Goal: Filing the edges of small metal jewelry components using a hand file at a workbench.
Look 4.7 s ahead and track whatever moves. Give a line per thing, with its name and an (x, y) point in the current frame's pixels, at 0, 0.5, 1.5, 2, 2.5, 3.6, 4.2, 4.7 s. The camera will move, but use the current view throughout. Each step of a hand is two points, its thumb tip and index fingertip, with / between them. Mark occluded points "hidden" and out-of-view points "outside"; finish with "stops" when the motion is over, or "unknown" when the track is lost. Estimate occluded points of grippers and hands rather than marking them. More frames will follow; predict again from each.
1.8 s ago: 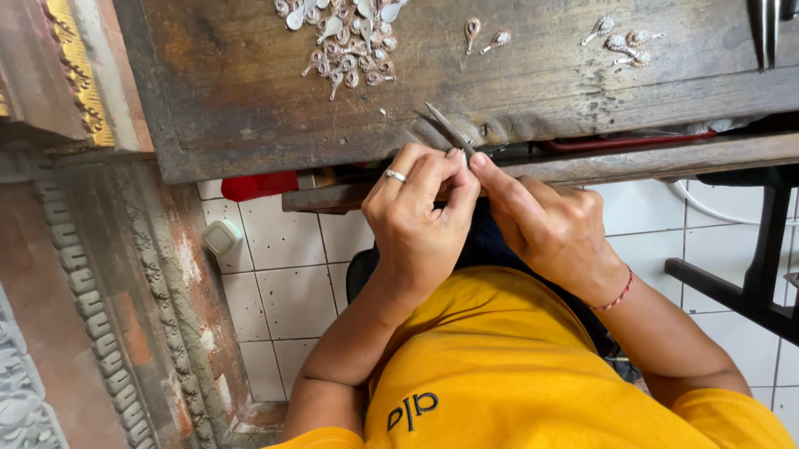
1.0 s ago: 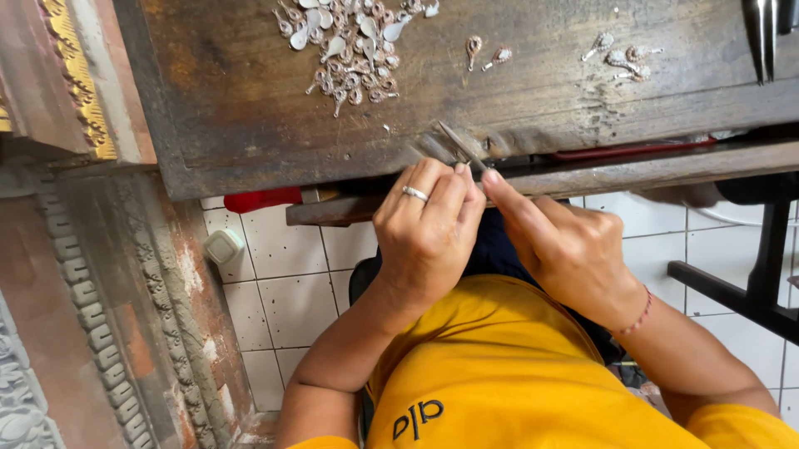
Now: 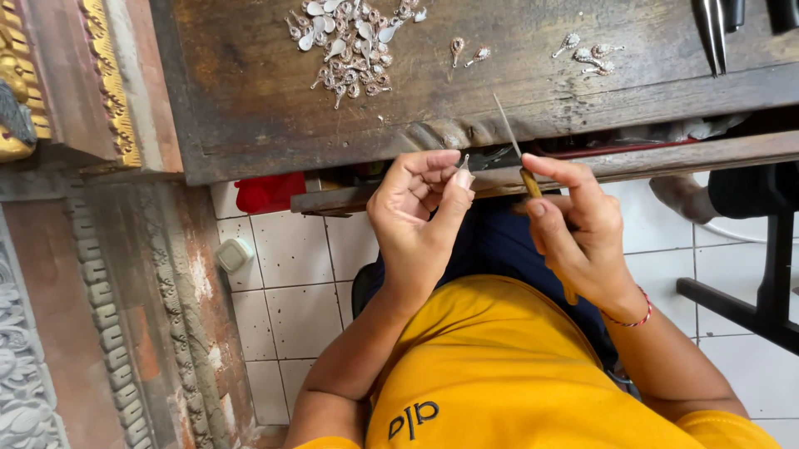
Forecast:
hand file with wooden handle: (531, 185) (517, 205) (500, 211) (520, 207) (501, 198) (484, 153) (481, 165) (476, 161)
small silver jewelry component: (464, 163) (462, 152) (461, 149) stops
left hand: (464, 176)/(454, 163) (456, 162)/(455, 160) (456, 159)/(463, 166) (449, 160)/(454, 172) (454, 150)/(457, 172) (452, 157)/(451, 170) stops
right hand: (537, 201)/(531, 160) (521, 222)/(512, 186) (504, 224)/(492, 191) (529, 221)/(512, 188) (501, 213)/(488, 185) (506, 183)/(479, 151) (502, 191)/(484, 158) (499, 194)/(482, 158)

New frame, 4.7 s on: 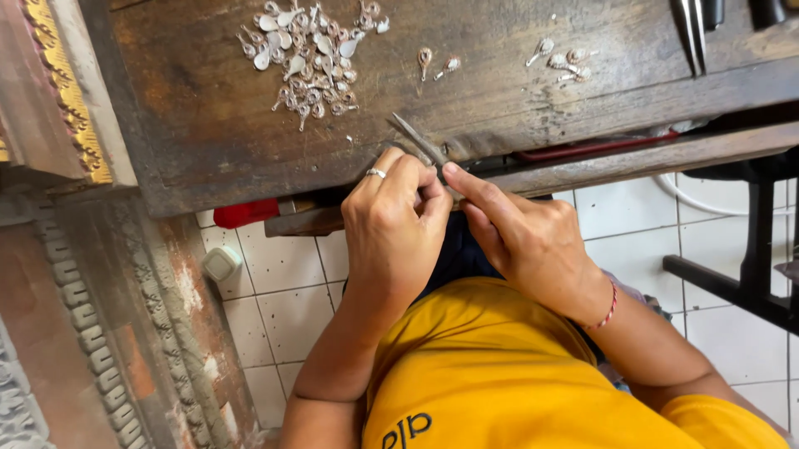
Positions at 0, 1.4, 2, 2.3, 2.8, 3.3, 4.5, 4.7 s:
hand file with wooden handle: (452, 176) (511, 168) (504, 163) (502, 168) (490, 195) (485, 223) (471, 207) (465, 194)
small silver jewelry component: (432, 167) (467, 200) (454, 198) (453, 202) (432, 175) (437, 167) stops
left hand: (422, 178)/(421, 197) (455, 212)/(455, 205) (442, 209)/(442, 200) (441, 211)/(448, 211) (426, 183)/(427, 202) (428, 177)/(427, 192) stops
right hand: (477, 209)/(457, 174) (482, 193)/(477, 181) (474, 195)/(475, 196) (476, 195)/(477, 195) (484, 217)/(493, 161) (479, 239)/(461, 205) (473, 231)/(449, 198) (480, 222)/(457, 198)

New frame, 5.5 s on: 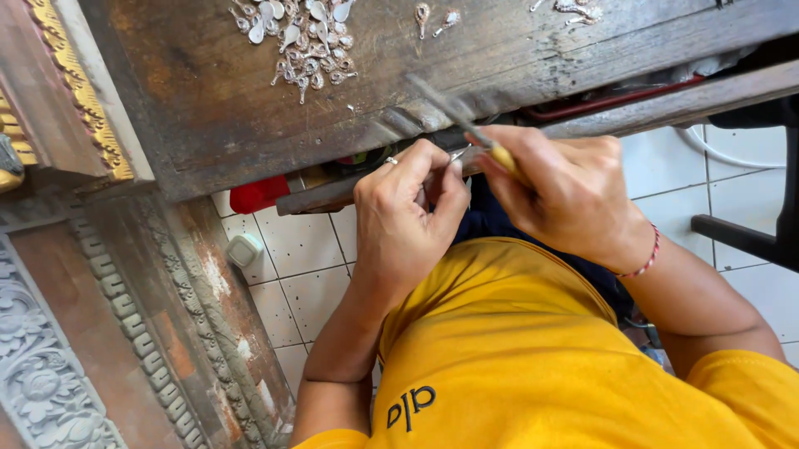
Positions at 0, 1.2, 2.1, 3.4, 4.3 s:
hand file with wooden handle: (496, 152) (487, 184) (474, 146) (496, 182) (474, 147)
small silver jewelry component: (458, 155) (439, 122) (450, 123) (440, 131) (440, 124)
left hand: (452, 167)/(442, 187) (438, 130)/(446, 153) (445, 132)/(447, 159) (441, 137)/(447, 155) (439, 135)/(439, 162)
right hand: (485, 159)/(486, 132) (499, 199)/(482, 172) (483, 182)/(468, 151) (504, 196)/(489, 163) (491, 178)/(472, 145)

